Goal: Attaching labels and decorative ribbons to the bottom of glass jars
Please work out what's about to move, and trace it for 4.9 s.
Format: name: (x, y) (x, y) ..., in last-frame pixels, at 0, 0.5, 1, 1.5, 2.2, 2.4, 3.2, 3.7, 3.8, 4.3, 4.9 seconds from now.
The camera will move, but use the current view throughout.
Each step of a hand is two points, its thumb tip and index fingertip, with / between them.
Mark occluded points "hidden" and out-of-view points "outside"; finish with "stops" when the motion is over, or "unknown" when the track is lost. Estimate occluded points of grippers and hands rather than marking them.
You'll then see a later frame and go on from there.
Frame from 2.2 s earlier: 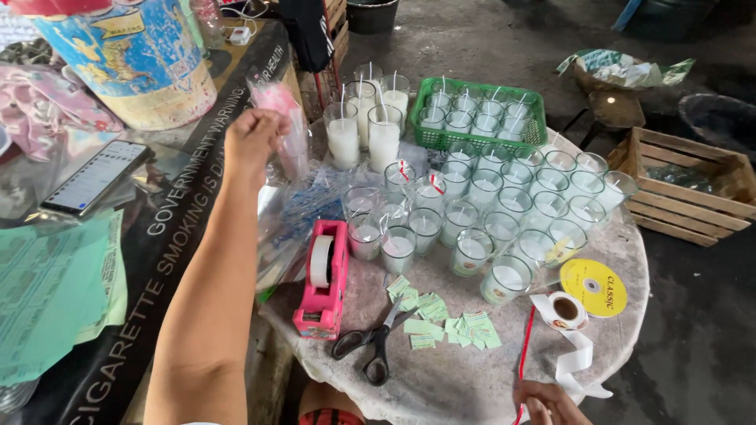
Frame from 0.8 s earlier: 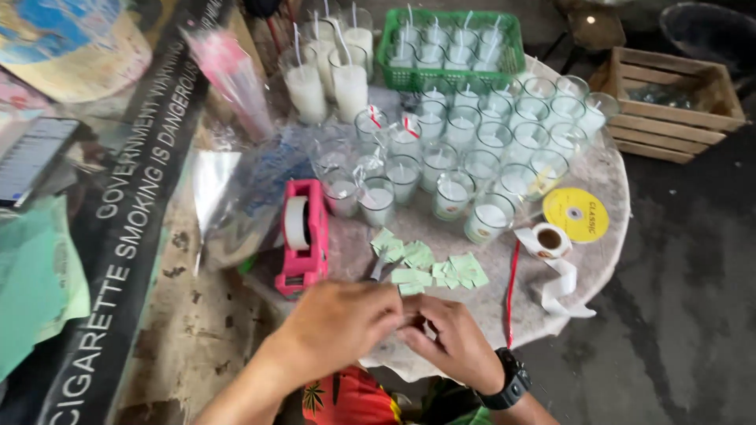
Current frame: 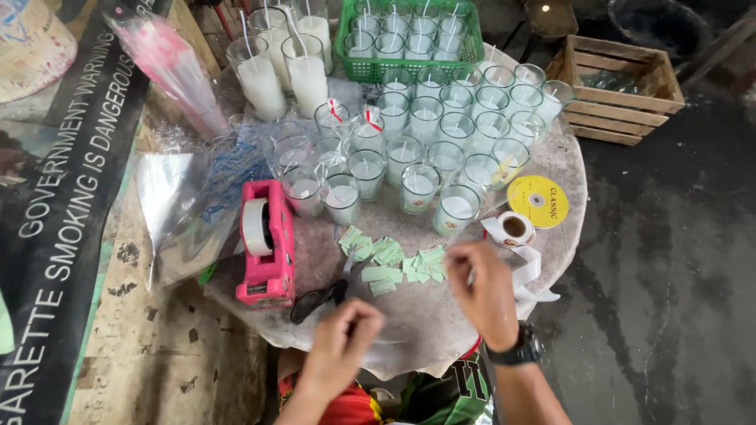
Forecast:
glass jar with white candle: (456, 210) (454, 232) (425, 308) (413, 305) (404, 306) (404, 307) (406, 306) (409, 301) (409, 303) (411, 306) (415, 303)
clear plastic wrapping sheet: (408, 325) (408, 325) (408, 325) (403, 318) (404, 303) (403, 303) (405, 302) (409, 297) stops
left hand: (371, 319)/(377, 319) (362, 320)/(362, 307) (333, 273)/(338, 273) (394, 329)/(394, 273) (408, 320)/(403, 283) (411, 315)/(402, 291) (409, 312)/(403, 287) (402, 298)/(398, 299) (402, 299)/(400, 296) (410, 301)/(407, 299) (410, 300)/(400, 305)
right hand: (446, 265)/(455, 261) (437, 254)/(475, 220) (417, 335)/(433, 284) (413, 341)/(417, 273) (424, 291)/(412, 294) (429, 292)/(411, 293) (416, 293)/(409, 296) (432, 301)/(417, 279) (434, 305)/(425, 282) (425, 309)/(417, 275) (482, 295)/(467, 293)

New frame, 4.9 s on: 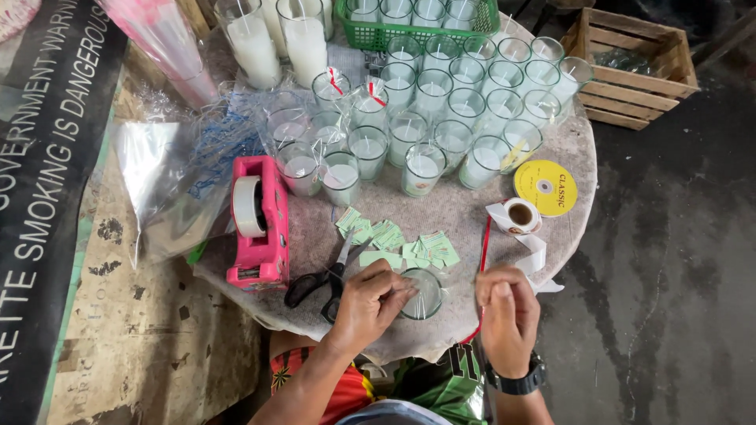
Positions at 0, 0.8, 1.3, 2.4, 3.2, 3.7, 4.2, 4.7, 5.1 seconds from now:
right hand: (491, 288)/(475, 285) (435, 301)/(428, 266) (440, 295)/(433, 263) (431, 288)/(427, 281) (428, 297)/(423, 278) (435, 290)/(426, 284) (428, 297)/(424, 280) (422, 296)/(420, 277) (419, 289)/(416, 279)

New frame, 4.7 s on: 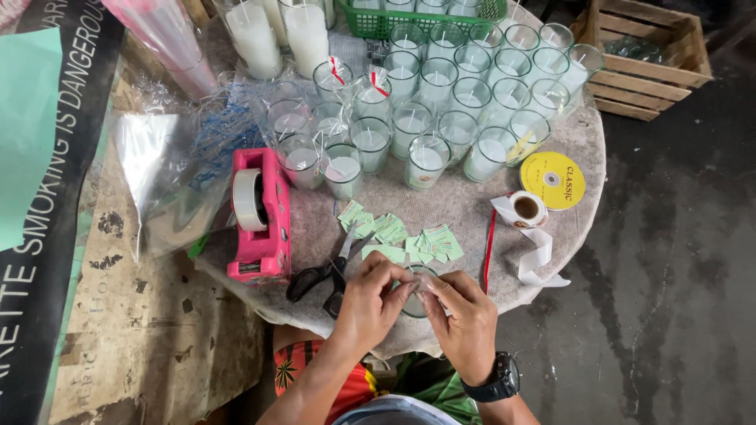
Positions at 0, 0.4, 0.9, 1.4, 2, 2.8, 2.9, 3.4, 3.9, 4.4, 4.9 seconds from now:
glass jar with white candle: (417, 294) (414, 291) (414, 292) (411, 319) (433, 298) (414, 315) (413, 314) (426, 280) (405, 326) (441, 236) (427, 246)
clear plastic wrapping sheet: (419, 284) (414, 282) (414, 284) (412, 315) (435, 294) (416, 309) (415, 308) (438, 277) (433, 319) (463, 239) (452, 250)
left hand: (411, 282)/(407, 278) (402, 285)/(405, 284) (394, 283)/(398, 277) (384, 228)/(394, 229) (371, 253)/(364, 259) (414, 264)/(402, 272) (414, 264)/(401, 273) (388, 259)/(372, 269) (423, 318)/(428, 306) (460, 332)/(454, 338) (450, 303)/(448, 292)
right hand: (423, 291)/(421, 272) (420, 284)/(417, 274) (422, 283)/(414, 276) (419, 312)/(403, 309) (442, 290)/(431, 289) (421, 310)/(404, 297) (421, 307)/(405, 296) (460, 267)/(447, 267) (470, 298)/(459, 311) (496, 237)/(488, 245) (490, 251)/(494, 247)

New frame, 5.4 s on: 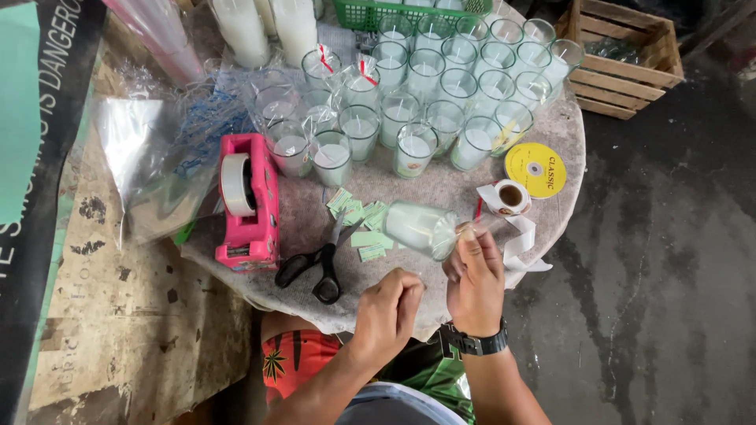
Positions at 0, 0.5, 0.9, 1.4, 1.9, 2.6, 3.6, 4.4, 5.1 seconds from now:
glass jar with white candle: (421, 229) (418, 229) (418, 251) (414, 274) (416, 264) (426, 263) (420, 263) (426, 264) (430, 272)
clear plastic wrapping sheet: (439, 234) (437, 237) (428, 252) (418, 272) (421, 262) (428, 258) (424, 254) (433, 255) (433, 264)
left hand: (419, 290)/(416, 296) (440, 291)/(432, 292) (416, 300)/(411, 302) (413, 300)/(410, 305) (397, 265)/(393, 272) (402, 258)/(404, 267) (413, 284)/(411, 293) (433, 257)/(429, 255) (441, 253)/(430, 250)
right hand: (468, 234)/(463, 240) (464, 240)/(459, 247) (450, 254)/(442, 259) (435, 270)/(430, 276) (430, 261)/(428, 258) (427, 258)/(427, 263) (431, 266)/(422, 258) (433, 261)/(432, 263) (441, 264)/(435, 259)

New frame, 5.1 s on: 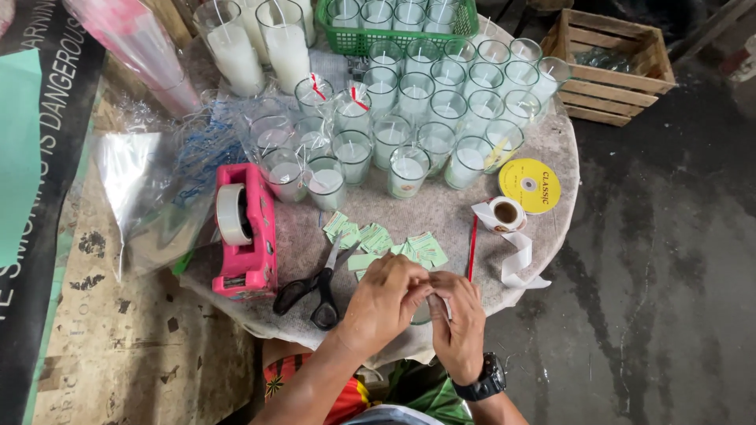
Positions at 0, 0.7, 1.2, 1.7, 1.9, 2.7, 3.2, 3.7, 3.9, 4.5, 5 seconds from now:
glass jar with white candle: (419, 305) (423, 306) (416, 303) (410, 307) (410, 307) (411, 307) (408, 303) (412, 310) (416, 327) (416, 322) (414, 321)
clear plastic wrapping sheet: (423, 296) (423, 299) (416, 299) (411, 303) (411, 303) (412, 303) (409, 299) (416, 302) (417, 322) (418, 314) (416, 314)
left hand: (429, 286)/(419, 283) (420, 286)/(411, 295) (416, 295)/(400, 290) (407, 295)/(389, 290) (406, 286)/(380, 291) (412, 281)/(403, 279) (394, 280)/(388, 279) (399, 305)/(404, 300) (414, 318)/(416, 312) (414, 302)/(409, 305) (416, 306)/(408, 308)
right hand: (432, 295)/(425, 290) (429, 307)/(431, 295) (449, 338)/(453, 351) (474, 329)/(471, 351) (454, 351)/(452, 371) (426, 329)/(415, 324) (414, 330)/(415, 326) (424, 300)/(421, 309) (423, 302)/(430, 311) (430, 308)/(429, 306) (424, 320)/(427, 320)

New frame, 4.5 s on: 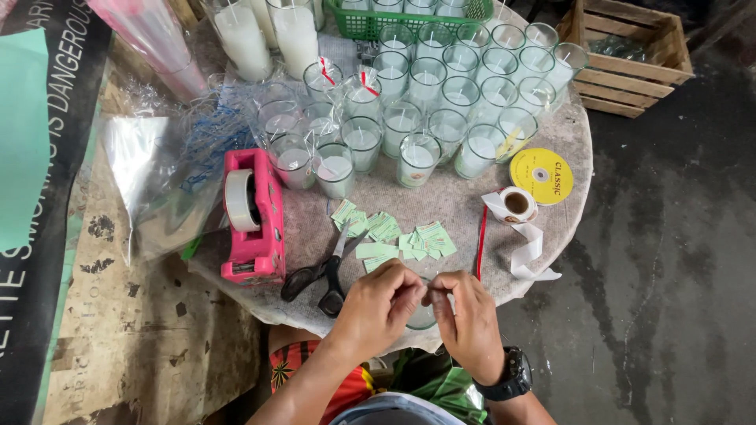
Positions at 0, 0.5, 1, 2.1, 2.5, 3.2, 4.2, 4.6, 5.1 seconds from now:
glass jar with white candle: (422, 307) (420, 306) (419, 302) (411, 301) (417, 297) (417, 297) (417, 297) (418, 285) (427, 283)
black-handled scissors: (326, 269) (326, 269) (326, 269) (319, 274) (335, 302) (381, 371) (361, 316) (320, 274) (315, 280)
clear plastic wrapping sheet: (424, 299) (422, 299) (423, 295) (411, 290) (418, 287) (418, 287) (418, 287) (419, 280) (429, 280)
left hand: (420, 287)/(415, 290) (423, 291)/(414, 293) (402, 273)/(381, 276) (313, 313)/(310, 270) (333, 334)/(343, 305) (369, 419)/(398, 370) (361, 354)/(358, 328) (311, 312)/(307, 277) (429, 280)/(419, 280)
right hand: (436, 293)/(435, 291) (430, 305)/(433, 304) (459, 322)/(455, 335) (406, 300)/(401, 284) (438, 289)/(426, 291) (464, 292)/(443, 299) (444, 324)/(459, 274) (401, 311)/(436, 259) (410, 299)/(433, 261)

